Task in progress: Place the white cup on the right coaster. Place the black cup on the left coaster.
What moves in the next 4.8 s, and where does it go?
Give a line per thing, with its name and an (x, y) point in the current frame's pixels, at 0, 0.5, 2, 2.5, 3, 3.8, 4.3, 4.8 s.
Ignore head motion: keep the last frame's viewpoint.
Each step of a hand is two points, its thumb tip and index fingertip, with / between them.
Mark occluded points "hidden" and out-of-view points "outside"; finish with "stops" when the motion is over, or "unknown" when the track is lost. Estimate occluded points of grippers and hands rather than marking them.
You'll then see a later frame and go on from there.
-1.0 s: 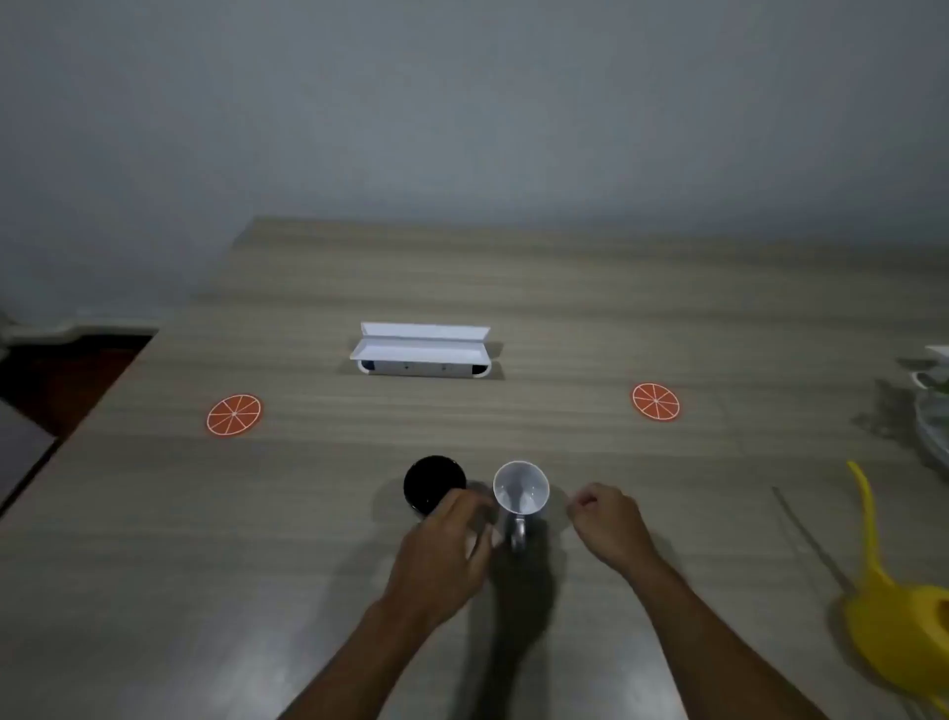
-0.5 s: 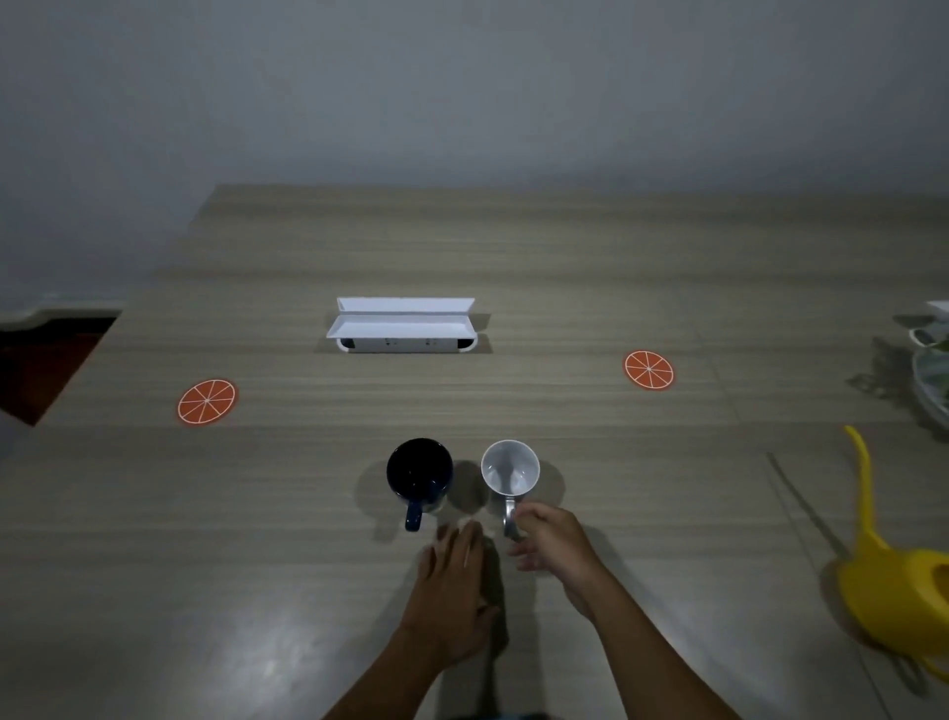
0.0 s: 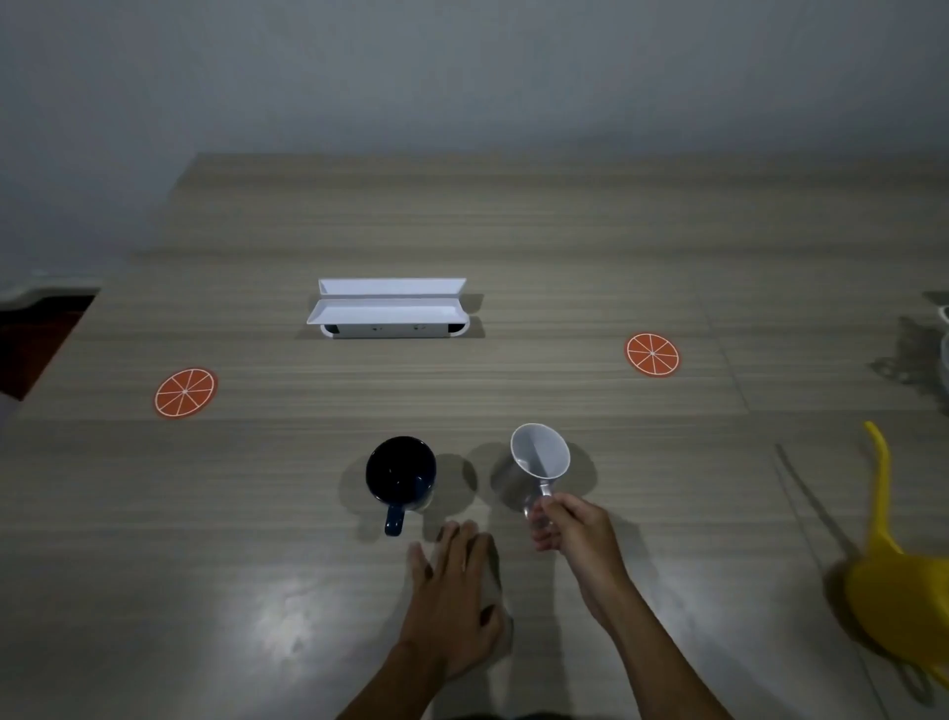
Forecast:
white cup: (538, 457) (641, 392) (666, 335) stops
black cup: (400, 474) (400, 474) (400, 474) (400, 474) (400, 474) (405, 474) (339, 463) (192, 417)
left hand: (500, 605)/(483, 531) (577, 488)/(549, 429) (584, 461)/(554, 418) (573, 469)/(550, 425) (475, 586)/(479, 538) (400, 523)/(421, 530) (317, 506)/(329, 531) (172, 456)/(177, 468)
right hand: (545, 506)/(533, 516) (636, 436)/(622, 440) (671, 357)/(661, 359) (637, 447)/(637, 435) (504, 567)/(531, 512) (504, 573)/(537, 515) (408, 544)/(438, 491) (286, 537)/(318, 471)

